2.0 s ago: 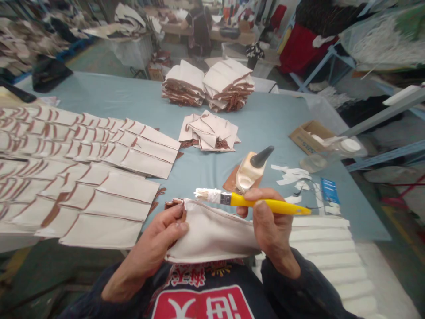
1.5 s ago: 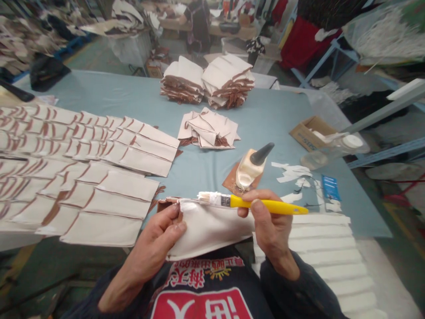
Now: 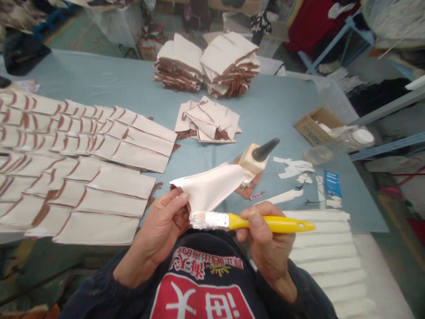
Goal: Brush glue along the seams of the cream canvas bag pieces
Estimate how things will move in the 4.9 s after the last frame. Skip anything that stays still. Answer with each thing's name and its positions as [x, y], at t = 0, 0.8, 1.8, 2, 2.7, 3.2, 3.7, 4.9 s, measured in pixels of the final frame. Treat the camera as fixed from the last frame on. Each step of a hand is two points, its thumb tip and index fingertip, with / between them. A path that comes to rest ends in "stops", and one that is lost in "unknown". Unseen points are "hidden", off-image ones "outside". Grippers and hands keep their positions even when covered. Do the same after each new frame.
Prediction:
yellow-handled glue brush: [250, 223] [247, 215] [246, 216] [245, 222] [241, 165] [260, 164] [259, 194] [271, 212]
cream canvas bag piece with brown seams: [207, 188] [210, 186] [210, 187] [210, 189] [211, 205] [220, 207] [218, 211] [218, 202]
left hand: [199, 195]/[191, 201] [201, 192]/[195, 192] [204, 194]/[194, 201] [203, 196]/[196, 194] [203, 194]/[194, 207] [204, 206]/[211, 208] [203, 210]/[205, 207] [200, 200]/[197, 202]
right hand: [247, 209]/[241, 221] [242, 206]/[237, 217] [248, 200]/[243, 216] [242, 207]/[236, 222] [238, 161]/[228, 159] [264, 158]/[246, 160] [256, 188]/[235, 189] [266, 213]/[249, 207]

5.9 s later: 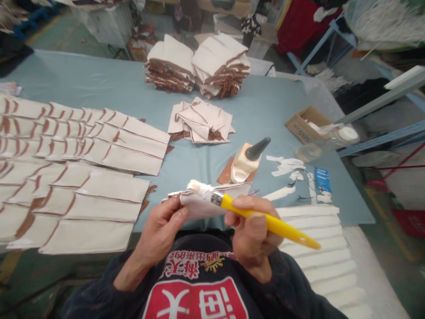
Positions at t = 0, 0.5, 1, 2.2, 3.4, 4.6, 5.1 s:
yellow-handled glue brush: [242, 210] [254, 198] [248, 199] [216, 189] [233, 187] [271, 169] [252, 186]
cream canvas bag piece with brown seams: [206, 204] [193, 186] [193, 180] [190, 175] [188, 172] stops
cream canvas bag piece with brown seams: [201, 120] [201, 120] [201, 120] [201, 120] [201, 120] [187, 95] [150, 145]
left hand: [187, 208]/[192, 215] [186, 213]/[193, 224] [180, 205]/[190, 212] [179, 194]/[181, 194] [177, 165]/[173, 177] [179, 64]/[178, 75] [109, 93]/[113, 90]

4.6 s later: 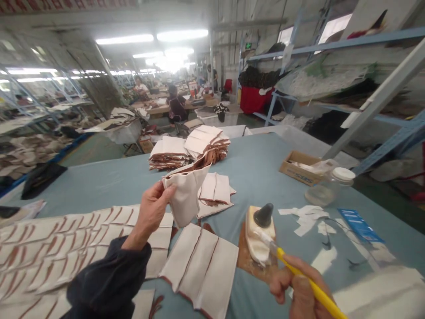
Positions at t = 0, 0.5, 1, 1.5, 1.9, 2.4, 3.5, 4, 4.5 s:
yellow-handled glue brush: [296, 270] outside outside outside outside outside hidden hidden hidden
cream canvas bag piece with brown seams: [186, 190] [155, 271] outside outside outside outside outside hidden hidden
left hand: [176, 182]/[177, 181] [116, 261]/[121, 243] outside unknown
right hand: [296, 274]/[283, 258] outside/[253, 311] outside outside outside outside unknown

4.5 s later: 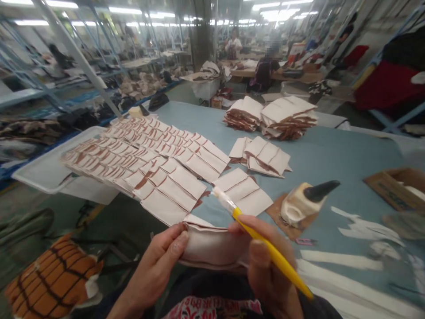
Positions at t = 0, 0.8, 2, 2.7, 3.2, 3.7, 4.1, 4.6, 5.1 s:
yellow-handled glue brush: [255, 234] [284, 252] [271, 245] [268, 235] [282, 233] [293, 262] [283, 255] [287, 269] [277, 224]
cream canvas bag piece with brown seams: [212, 246] [229, 234] [221, 221] [220, 219] [241, 245] [240, 254] [242, 251] [247, 252] [248, 256]
left hand: [185, 237]/[180, 226] [220, 259]/[216, 270] [208, 241]/[218, 254] [211, 239]/[217, 254] [226, 236]/[224, 243] [235, 249]/[233, 251] [235, 241]/[236, 237] [240, 242]/[237, 235] [244, 252]/[243, 243]
right hand: [251, 236]/[237, 218] [294, 235]/[275, 249] [280, 227]/[267, 245] [277, 212]/[268, 231] [292, 218]/[273, 230] [288, 255]/[269, 255] [279, 271]/[265, 255] [274, 274]/[263, 260] [270, 224]/[260, 217]

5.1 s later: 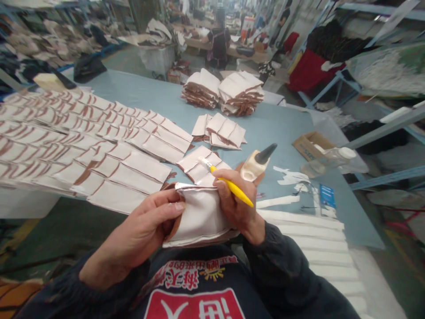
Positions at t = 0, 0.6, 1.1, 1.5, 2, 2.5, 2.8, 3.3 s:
yellow-handled glue brush: [226, 182] [249, 175] [241, 210] [233, 245] [245, 198] [228, 185] [229, 181] [242, 173]
cream canvas bag piece with brown seams: [201, 214] [201, 217] [184, 213] [188, 210] [190, 209] [204, 216] [206, 213] [214, 211]
left hand: [195, 212]/[197, 205] [181, 236]/[194, 244] [175, 235]/[179, 250] [176, 229]/[187, 237] [178, 224]/[191, 227] [199, 207]/[206, 204] [200, 210]/[198, 221] [200, 209]/[204, 203]
right hand: [220, 183]/[211, 179] [248, 173]/[237, 172] unknown

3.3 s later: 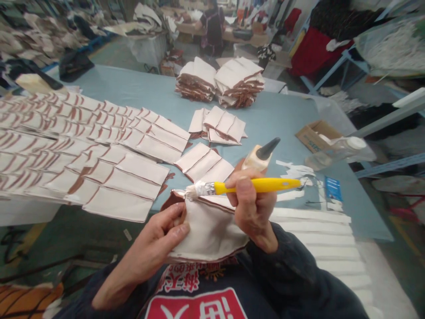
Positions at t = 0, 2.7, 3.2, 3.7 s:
yellow-handled glue brush: [242, 186] [257, 222] [236, 238] [228, 218]
cream canvas bag piece with brown seams: [211, 229] [208, 246] [204, 247] [203, 244]
left hand: [196, 225]/[202, 214] [192, 234]/[197, 235] [195, 232]/[187, 239] [194, 236]/[192, 235]
right hand: [244, 183]/[229, 194] [259, 212]/[242, 224] [234, 240]/[220, 240] [224, 221]/[214, 223]

